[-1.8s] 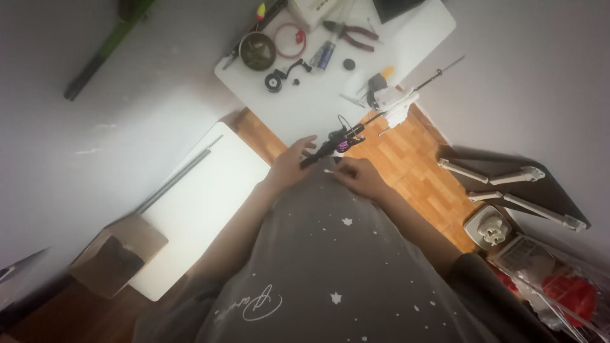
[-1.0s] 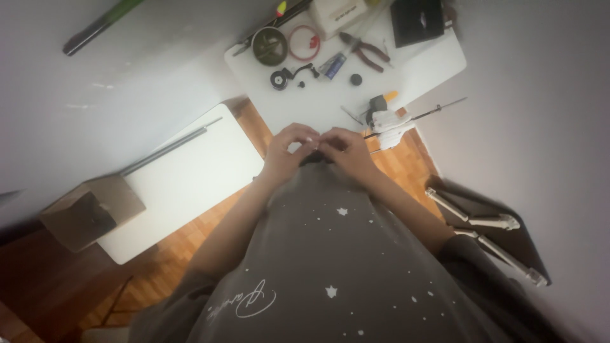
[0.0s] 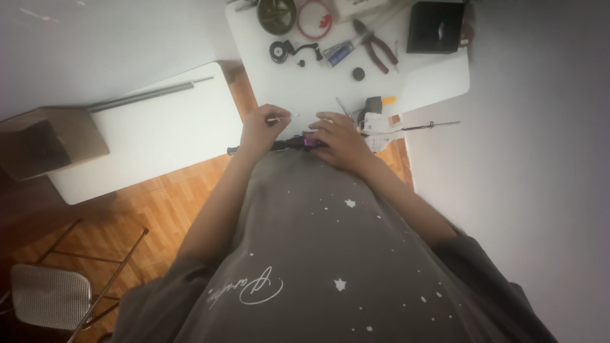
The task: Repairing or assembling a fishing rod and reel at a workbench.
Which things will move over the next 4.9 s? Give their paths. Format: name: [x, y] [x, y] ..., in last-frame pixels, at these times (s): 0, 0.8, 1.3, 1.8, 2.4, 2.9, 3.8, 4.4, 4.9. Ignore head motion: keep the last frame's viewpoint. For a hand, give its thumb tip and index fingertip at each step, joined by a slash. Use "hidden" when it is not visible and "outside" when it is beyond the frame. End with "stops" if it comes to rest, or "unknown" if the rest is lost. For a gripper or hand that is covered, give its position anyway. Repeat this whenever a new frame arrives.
white cotton swab: [279, 119] [279, 112] [283, 115] [287, 116] [294, 120] stops
left hand: [287, 119]/[286, 115] [286, 110]/[286, 112] [291, 118]/[293, 113] [296, 122]/[294, 116] [294, 120]/[301, 113] [299, 123]/[298, 122] stops

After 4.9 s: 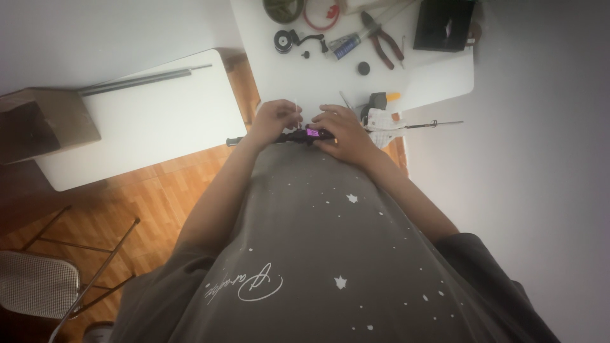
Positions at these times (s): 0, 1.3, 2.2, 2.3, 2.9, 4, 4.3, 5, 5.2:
black fishing rod with purple reel: [313, 132] [313, 132] [313, 132] [313, 132] [314, 130] [323, 125] [313, 131] [347, 123] [344, 125]
white cotton swab: [298, 114] [294, 112] [298, 114] [299, 114] [300, 112] [290, 99] [311, 122] [318, 132] [336, 154]
left hand: [297, 114]/[299, 111] [297, 114]/[297, 109] [299, 115]/[300, 111] [300, 115]/[298, 114] [302, 115]/[299, 113] [293, 104]/[297, 100] [307, 125]/[309, 121] [304, 129]/[303, 126] [302, 136]/[302, 122]
right hand: [318, 145]/[313, 128] [319, 144]/[315, 129] [319, 143]/[315, 127] [318, 143]/[315, 128] [318, 142]/[316, 127] [326, 134]/[323, 120] [319, 128]/[317, 123] [327, 140]/[329, 133] [344, 156]/[346, 156]

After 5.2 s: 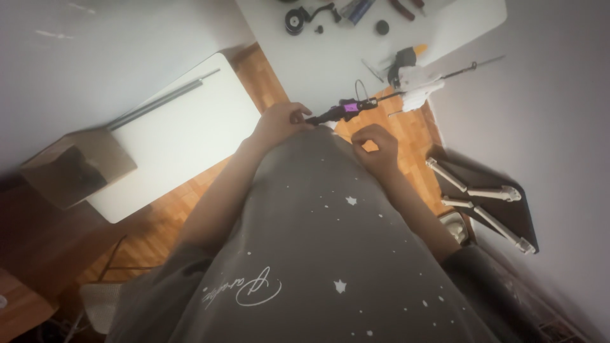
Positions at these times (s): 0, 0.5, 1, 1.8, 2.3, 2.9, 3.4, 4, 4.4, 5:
black fishing rod with purple reel: [351, 108] [343, 103] [343, 99] [344, 99] [344, 97] [345, 97] [345, 96] [346, 99] stops
white cotton swab: [347, 139] [336, 133] [330, 126] [321, 126] [323, 122] [322, 123] [322, 123] [323, 124] [326, 124] [335, 122]
left hand: [310, 129]/[308, 114] [323, 121]/[320, 107] [306, 122]/[309, 112] [308, 123]/[308, 114] stops
right hand: [356, 139]/[357, 139] [336, 134]/[339, 134] [329, 123]/[334, 125] [324, 129]/[326, 129] [326, 127]/[329, 129] [325, 130]/[327, 130] [325, 129]/[328, 130] [326, 128]/[328, 129] [331, 129]/[332, 128] [339, 127]/[341, 126]

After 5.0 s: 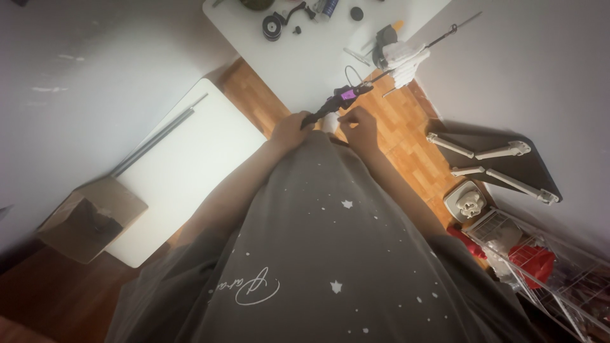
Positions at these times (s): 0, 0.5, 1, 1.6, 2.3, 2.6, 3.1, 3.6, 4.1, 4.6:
black fishing rod with purple reel: [348, 95] [344, 98] [340, 111] [335, 111] [331, 111] [328, 112] stops
white cotton swab: [337, 118] [391, 89] [396, 15] [379, 13] [370, 2] stops
metal vise handle: [390, 91] [390, 91] [390, 91] [390, 91] [390, 91] [406, 92] [399, 96] [402, 91] [404, 90] [412, 83]
left hand: [311, 125]/[310, 118] [313, 126]/[312, 119] [339, 118]/[328, 109] [341, 119]/[333, 113] [344, 114]/[336, 105] [340, 115]/[333, 112] [338, 117]/[327, 119] [338, 116]/[330, 113] stops
right hand: [342, 122]/[344, 121] [394, 86]/[399, 87] [395, 25]/[398, 19] [384, 14]/[387, 10] [401, 116]/[396, 117] [382, 108]/[375, 101] [378, 110]/[378, 113] [379, 99]/[384, 112] [383, 93]/[386, 112] [386, 93]/[386, 111]

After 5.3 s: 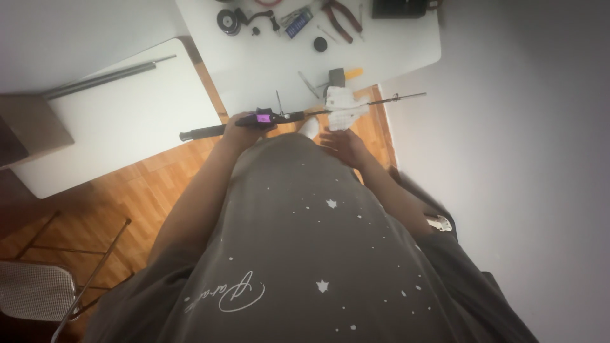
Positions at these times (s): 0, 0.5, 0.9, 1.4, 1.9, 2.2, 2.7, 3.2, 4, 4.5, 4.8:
metal vise handle: [333, 132] [341, 129] [355, 127] [339, 132] [323, 131] [326, 132] [334, 131] [344, 127] [320, 129] [326, 132] [332, 129]
left hand: [276, 127]/[269, 123] [274, 125]/[265, 126] [272, 125]/[264, 125] [272, 126]/[264, 125] [272, 127]/[264, 125] [271, 128]/[263, 132] [264, 122]/[259, 128] [268, 122]/[260, 127] stops
right hand: [342, 127]/[325, 131] [343, 125]/[339, 123] [348, 128]/[351, 127] [333, 139]/[335, 126] [318, 143]/[321, 136] [321, 141]/[322, 137] [340, 126]/[329, 130] [345, 124]/[346, 123] [321, 144]/[322, 127] [321, 142]/[320, 141] [336, 126]/[325, 128]

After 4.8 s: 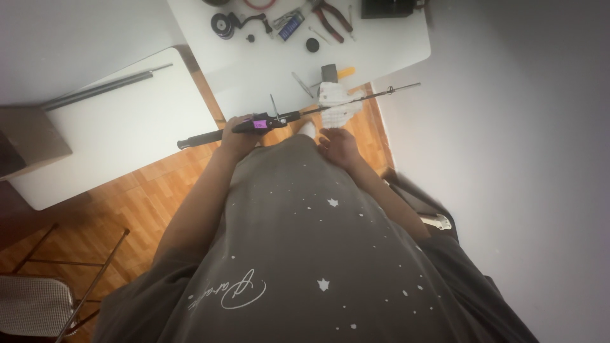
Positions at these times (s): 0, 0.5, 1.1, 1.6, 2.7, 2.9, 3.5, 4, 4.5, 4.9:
metal vise handle: [330, 131] [340, 127] [335, 136] [327, 136] [316, 130] [320, 134] [328, 133] [335, 130] [353, 123] [330, 131]
left hand: [270, 126]/[261, 127] [265, 125]/[259, 133] [268, 125]/[261, 123] [264, 123]/[257, 125] [266, 123]/[257, 125] [264, 123]/[255, 128] stops
right hand: [334, 127]/[323, 130] [339, 125]/[338, 126] [327, 141]/[330, 125] [321, 139]/[326, 127] [315, 148]/[313, 119] [316, 140]/[317, 119] [331, 130]/[327, 132] [339, 125]/[334, 127] [340, 127]/[347, 123] [326, 148]/[326, 124]

